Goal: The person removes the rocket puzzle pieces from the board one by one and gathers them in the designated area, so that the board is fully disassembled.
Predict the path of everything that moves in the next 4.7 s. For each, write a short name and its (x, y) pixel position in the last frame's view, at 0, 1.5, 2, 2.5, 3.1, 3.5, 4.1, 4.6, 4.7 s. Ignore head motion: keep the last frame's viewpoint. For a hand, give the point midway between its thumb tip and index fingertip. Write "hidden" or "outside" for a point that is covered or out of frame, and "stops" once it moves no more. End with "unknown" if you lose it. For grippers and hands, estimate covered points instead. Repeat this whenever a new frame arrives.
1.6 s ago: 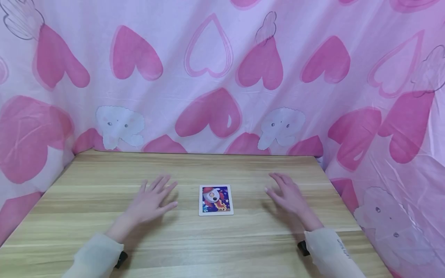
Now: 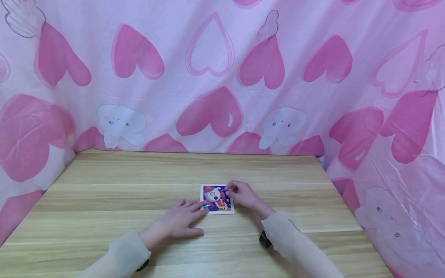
red and white corner puzzle piece: (208, 190) (207, 190) (208, 189) (208, 188) (209, 188) (210, 187) (218, 191) (229, 191) (232, 192)
right hand: (227, 193) (207, 192) (207, 192) (209, 190) (208, 188) (210, 186) (219, 191) (230, 191) (232, 190)

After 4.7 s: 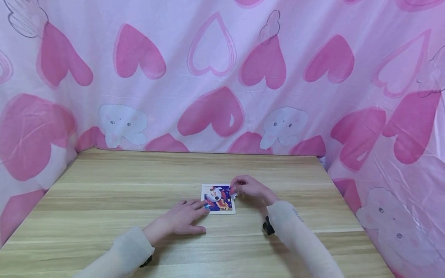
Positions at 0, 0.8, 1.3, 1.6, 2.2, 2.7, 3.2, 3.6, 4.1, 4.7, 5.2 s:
red and white corner puzzle piece: (234, 192) (243, 190) stops
right hand: (234, 190) (244, 186) (244, 187) (238, 186) (221, 190) (216, 191) (216, 191) (217, 192) (217, 191) (218, 188) (220, 187)

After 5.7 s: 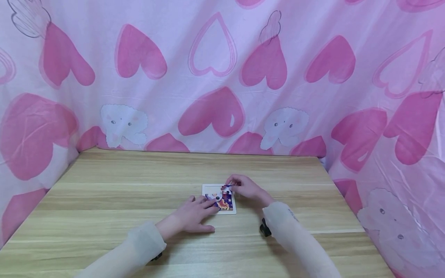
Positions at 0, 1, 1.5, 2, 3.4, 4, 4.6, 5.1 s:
purple and white edge puzzle piece: (227, 190) (253, 190) (256, 190) (257, 189) (259, 189) hidden hidden hidden
right hand: (229, 188) (254, 188) (259, 187) (260, 187) (227, 192) stops

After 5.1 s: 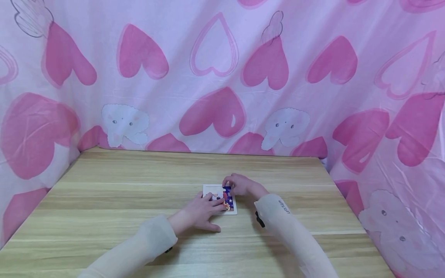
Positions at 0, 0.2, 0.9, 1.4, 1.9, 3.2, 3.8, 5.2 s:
dark blue corner puzzle piece: (227, 190) (228, 190) (228, 190) (227, 190) (227, 190) (228, 188) (238, 188) (273, 189)
right hand: (227, 192) (228, 193) (226, 192) (228, 192) (228, 192) (230, 188) (240, 188) (277, 188)

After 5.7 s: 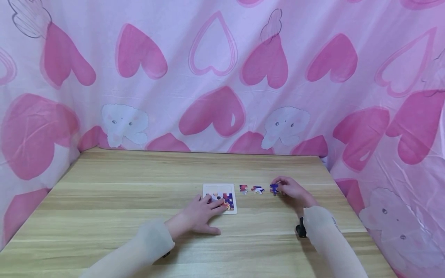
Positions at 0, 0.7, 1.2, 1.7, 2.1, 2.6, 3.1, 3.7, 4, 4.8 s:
right hand: (277, 187) (265, 186) (246, 194) (235, 198) (233, 200) (234, 200) (234, 200) (234, 200) (228, 196) (215, 193)

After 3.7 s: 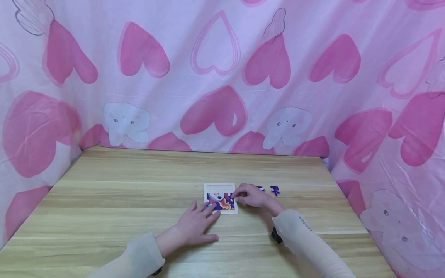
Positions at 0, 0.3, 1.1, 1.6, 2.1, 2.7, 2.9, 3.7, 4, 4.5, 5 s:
blue and white edge puzzle piece: (211, 196) (211, 196) (211, 196) (212, 197) (213, 196) (213, 196) (213, 196) (233, 195) (244, 200) (249, 202) (247, 203)
right hand: (235, 200) (229, 196) (216, 193) (217, 195) (216, 194) (215, 195) (215, 195) (235, 195) (247, 199) (253, 201) (252, 202)

